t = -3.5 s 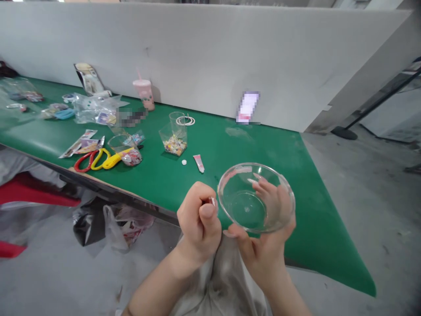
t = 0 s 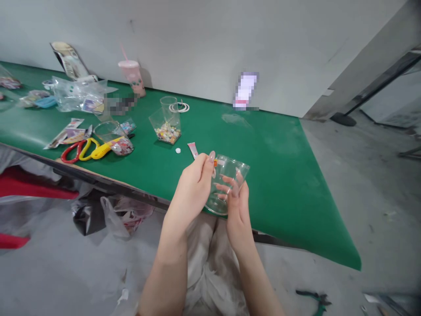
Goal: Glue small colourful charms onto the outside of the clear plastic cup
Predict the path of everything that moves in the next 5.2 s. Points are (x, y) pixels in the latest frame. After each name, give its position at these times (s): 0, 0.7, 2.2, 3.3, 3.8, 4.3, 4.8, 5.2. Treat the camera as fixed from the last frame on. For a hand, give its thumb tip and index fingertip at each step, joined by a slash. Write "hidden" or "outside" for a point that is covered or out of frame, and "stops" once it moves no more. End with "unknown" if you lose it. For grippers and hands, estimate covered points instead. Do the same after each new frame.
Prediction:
clear plastic cup with charms: (227, 184) (225, 199) (227, 195) (223, 172) (222, 177) stops
small orange charm: (216, 163) (212, 151) (229, 175) (227, 161) (231, 170) (232, 171) hidden hidden
left hand: (212, 158)/(210, 176) (207, 141)/(206, 165) (163, 159)/(211, 157) (224, 173)/(225, 157) (226, 182)/(224, 163) stops
right hand: (235, 189)/(235, 171) (250, 184)/(216, 179) (243, 180)/(224, 178) (237, 168)/(221, 160) (239, 177)/(238, 153) (239, 173)/(233, 157) (234, 167)/(230, 160) (233, 167)/(230, 160)

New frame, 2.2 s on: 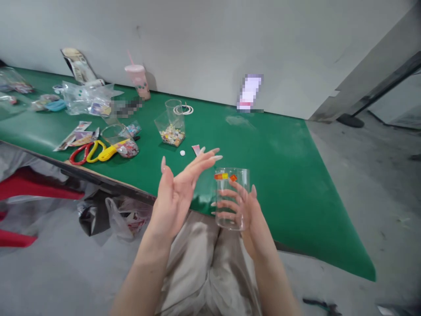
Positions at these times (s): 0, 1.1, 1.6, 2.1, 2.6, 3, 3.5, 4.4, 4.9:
clear plastic cup with charms: (232, 198) (227, 174) (227, 180) stops
small orange charm: (234, 178) (231, 163) (235, 173) (237, 173) hidden hidden hidden hidden (235, 171)
left hand: (169, 162)/(217, 160) (229, 175)/(229, 159) (230, 184)/(228, 166) stops
right hand: (248, 183)/(229, 181) (241, 171)/(225, 163) (244, 180)/(243, 156) (244, 176)/(238, 160) (238, 170)/(234, 163) (238, 170)/(235, 163) (237, 171)/(234, 163) (233, 170)/(233, 164) (243, 168)/(236, 158)

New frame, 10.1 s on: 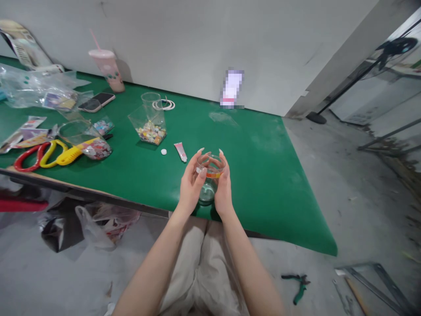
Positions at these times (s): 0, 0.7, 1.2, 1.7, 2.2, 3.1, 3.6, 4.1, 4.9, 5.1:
clear plastic cup with charms: (208, 180) (207, 179) (208, 179) (207, 180) (207, 179) (207, 180) (208, 179) (214, 182) (215, 185) (215, 185)
left hand: (204, 169)/(204, 152) (210, 171)/(204, 153) (206, 168)/(204, 151) (195, 166)/(202, 151) (188, 164)/(203, 151) (190, 163)/(201, 152) (193, 163)/(202, 152) (202, 164)/(205, 149) (212, 180)/(209, 157) (213, 180)/(210, 157)
right hand: (225, 170)/(221, 153) (219, 170)/(219, 153) (229, 170)/(221, 152) (223, 169)/(221, 152) (227, 170)/(221, 153) (232, 168)/(219, 151) (233, 166)/(219, 150) (243, 160)/(219, 153) (243, 166)/(216, 158) (242, 166)/(216, 158)

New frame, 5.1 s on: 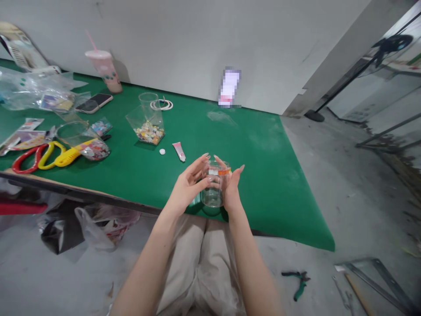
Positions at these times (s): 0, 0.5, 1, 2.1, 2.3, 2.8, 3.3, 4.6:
left hand: (212, 178)/(208, 155) (208, 174)/(208, 156) (211, 168)/(211, 156) (225, 169)/(218, 154) (218, 163)/(216, 154) (222, 167)/(217, 153) (214, 164)/(212, 151) (215, 170)/(212, 152)
right hand: (240, 165)/(214, 156) (241, 165)/(214, 157) (241, 164)/(214, 156) (238, 166)/(219, 155) (230, 166)/(218, 155) (224, 166)/(219, 155) (240, 169)/(219, 154) (232, 168)/(218, 154)

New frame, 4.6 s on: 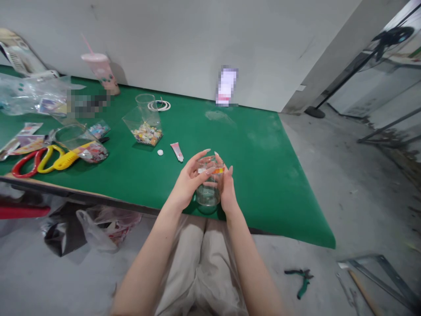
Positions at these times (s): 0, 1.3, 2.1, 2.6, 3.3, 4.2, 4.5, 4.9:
left hand: (211, 170)/(208, 152) (210, 168)/(209, 153) (207, 164)/(209, 152) (207, 164)/(209, 153) (209, 167)/(209, 153) (209, 169)/(209, 152) (221, 178)/(213, 151) (218, 179)/(212, 150)
right hand: (229, 167)/(215, 154) (226, 169)/(216, 154) (234, 167)/(226, 152) (235, 167)/(224, 152) (236, 168)/(223, 151) (234, 170)/(224, 153) (235, 175)/(226, 152) (231, 178)/(225, 152)

